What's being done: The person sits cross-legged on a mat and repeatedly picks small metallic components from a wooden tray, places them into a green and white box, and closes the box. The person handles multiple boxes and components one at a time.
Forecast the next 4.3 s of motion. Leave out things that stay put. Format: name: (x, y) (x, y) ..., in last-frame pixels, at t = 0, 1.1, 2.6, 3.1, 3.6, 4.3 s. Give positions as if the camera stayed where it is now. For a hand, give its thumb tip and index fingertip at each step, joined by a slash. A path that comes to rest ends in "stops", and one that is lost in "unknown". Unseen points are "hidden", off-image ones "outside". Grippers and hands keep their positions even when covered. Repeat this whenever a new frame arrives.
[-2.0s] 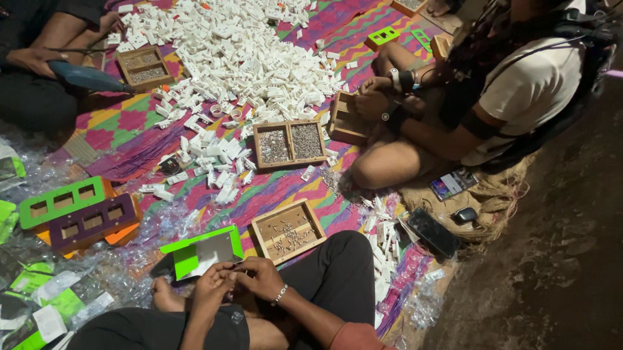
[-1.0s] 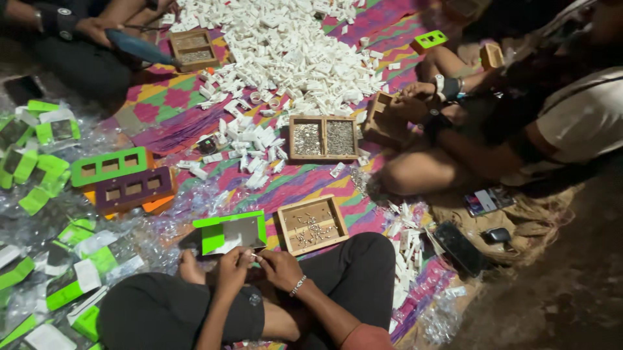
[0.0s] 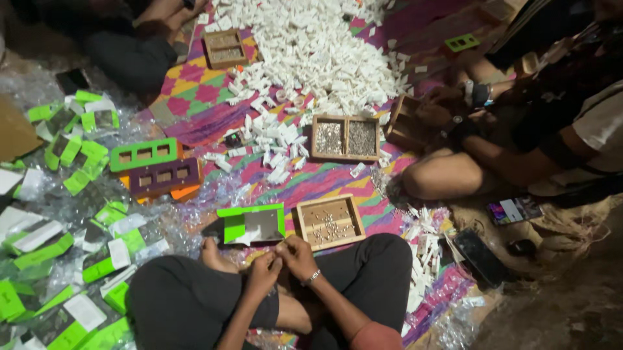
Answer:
left hand: (285, 255)/(286, 254) (312, 283)/(308, 282) (311, 241)/(304, 240) (264, 228)/(263, 227) (258, 214)/(265, 200) (273, 246)/(269, 236)
right hand: (278, 247)/(280, 249) (281, 256)/(284, 250) (270, 274)/(271, 266) (262, 276)/(261, 271) (268, 267)/(269, 262) (272, 252)/(271, 246)

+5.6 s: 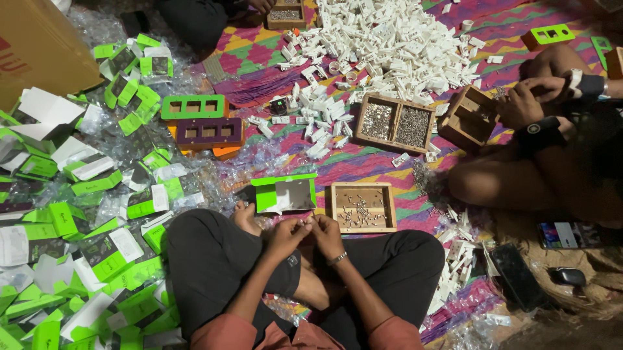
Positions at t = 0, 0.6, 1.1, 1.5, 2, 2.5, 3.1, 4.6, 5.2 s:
small metal component: (309, 222) (307, 220) (300, 225) (301, 225) (302, 226) (301, 233) (303, 239) hidden hidden
left hand: (312, 223)/(310, 224) (310, 220)/(311, 221) (299, 216)/(303, 214) (301, 218)/(304, 217) (299, 225)/(306, 218) (305, 241)/(300, 212) (308, 245)/(296, 213) (364, 215)/(375, 203) (278, 236)/(273, 229)
right hand: (308, 217)/(307, 225) (307, 224)/(304, 224) (303, 229)/(303, 226) (305, 229)/(308, 230) (305, 229)/(308, 228) (303, 235)/(304, 232) (304, 232)/(309, 240) (304, 237)/(308, 235) (298, 250)/(300, 240)

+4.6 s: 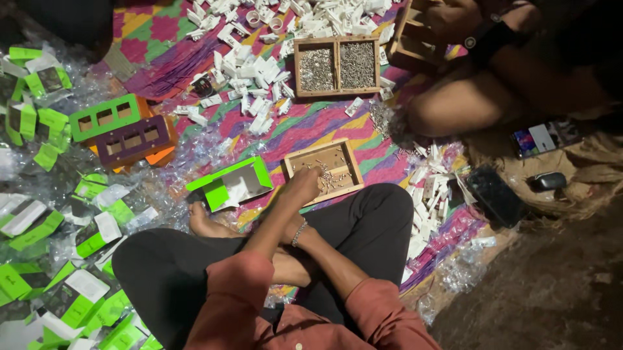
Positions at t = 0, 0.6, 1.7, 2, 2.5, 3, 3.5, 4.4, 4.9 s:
small metal component: hidden hidden (249, 212) (249, 210) (249, 211) (251, 217) (250, 219) (248, 223) (250, 226)
left hand: (315, 183)/(325, 166) (223, 235)/(217, 229) (249, 211)/(245, 195) (242, 206)/(248, 202) (243, 205)/(246, 202) (247, 210)/(247, 206) (270, 242)/(263, 232) (258, 222)/(261, 221) (248, 240)/(248, 241)
right hand: (257, 224)/(262, 220) (256, 239)/(258, 226) (252, 213)/(253, 209) (248, 209)/(250, 212) (251, 212)/(254, 211) (255, 214)/(258, 211) (266, 199)/(264, 208) (249, 222)/(256, 221) (246, 223)/(251, 225)

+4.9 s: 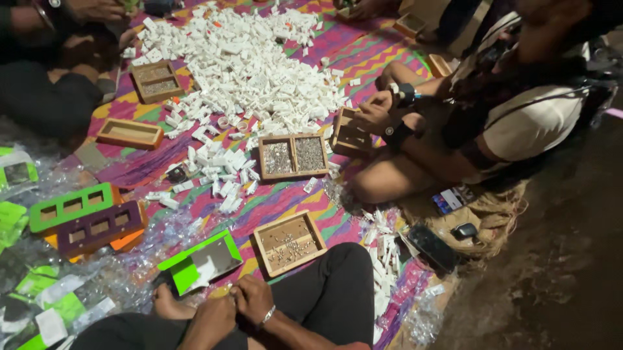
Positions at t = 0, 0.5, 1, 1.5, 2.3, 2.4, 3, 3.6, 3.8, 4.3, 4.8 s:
green and white cardboard box: (202, 262) (202, 262) (202, 262) (202, 262) (203, 253) (203, 249) (199, 255) stops
left hand: (228, 309)/(227, 311) (261, 304)/(262, 301) (283, 240)/(291, 222) (254, 283)/(244, 284) (208, 258)/(213, 256) (211, 253)/(217, 246) (225, 268)/(225, 263) (234, 269)/(232, 274) (234, 270)/(235, 268) (230, 270)/(233, 267) (231, 273)/(231, 277)
right hand: (231, 285)/(235, 287) (214, 315)/(218, 311) (222, 303)/(227, 300) (229, 307)/(228, 296) (228, 285)/(232, 283) (230, 278)/(234, 272) (227, 280)/(228, 275) (232, 267)/(232, 268) (233, 274)/(228, 271) (231, 276)/(231, 277) (235, 278)/(237, 275)

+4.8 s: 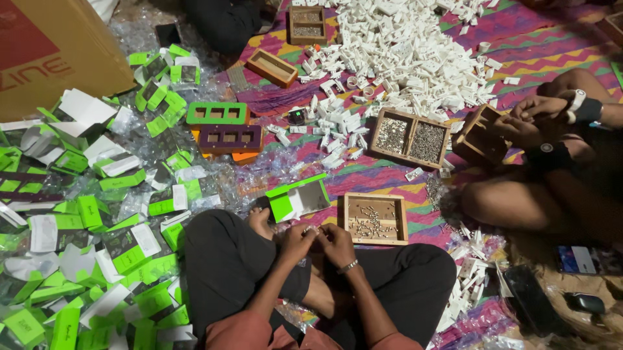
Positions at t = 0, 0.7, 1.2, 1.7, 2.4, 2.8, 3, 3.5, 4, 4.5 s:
small metal component: (316, 229) (316, 230) (316, 233) (318, 233) (321, 233) (322, 248) (322, 255) (319, 235) stops
left hand: (318, 226)/(316, 230) (314, 222)/(315, 226) (314, 226)/(316, 224) (323, 241)/(325, 237) (321, 231)/(318, 235) (320, 250)/(313, 254) (322, 256)/(318, 257) (320, 228)/(322, 230) (317, 240)/(321, 236) (326, 244)/(319, 229)
right hand: (318, 232)/(320, 230) (326, 226)/(326, 222) (317, 233)/(318, 231) (327, 224)/(328, 222) (321, 227)/(319, 230) (339, 216)/(336, 224) (369, 213)/(366, 228) (323, 239)/(323, 235) (322, 242)/(322, 235) (322, 236)/(322, 231)

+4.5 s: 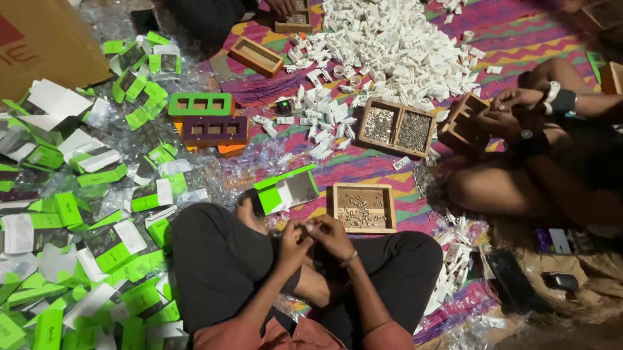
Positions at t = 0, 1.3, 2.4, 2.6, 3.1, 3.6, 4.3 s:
left hand: (316, 232)/(308, 217) (300, 230)/(301, 233) (359, 209)/(356, 208) (354, 211)/(356, 208) (358, 213)/(356, 214) (366, 212)/(358, 214) (358, 211)/(354, 200)
right hand: (312, 225)/(311, 220) (300, 241)/(301, 235) (308, 231)/(313, 223) (307, 234)/(312, 231) (306, 235)/(310, 232) (308, 237)/(312, 235) (430, 245)/(444, 223)

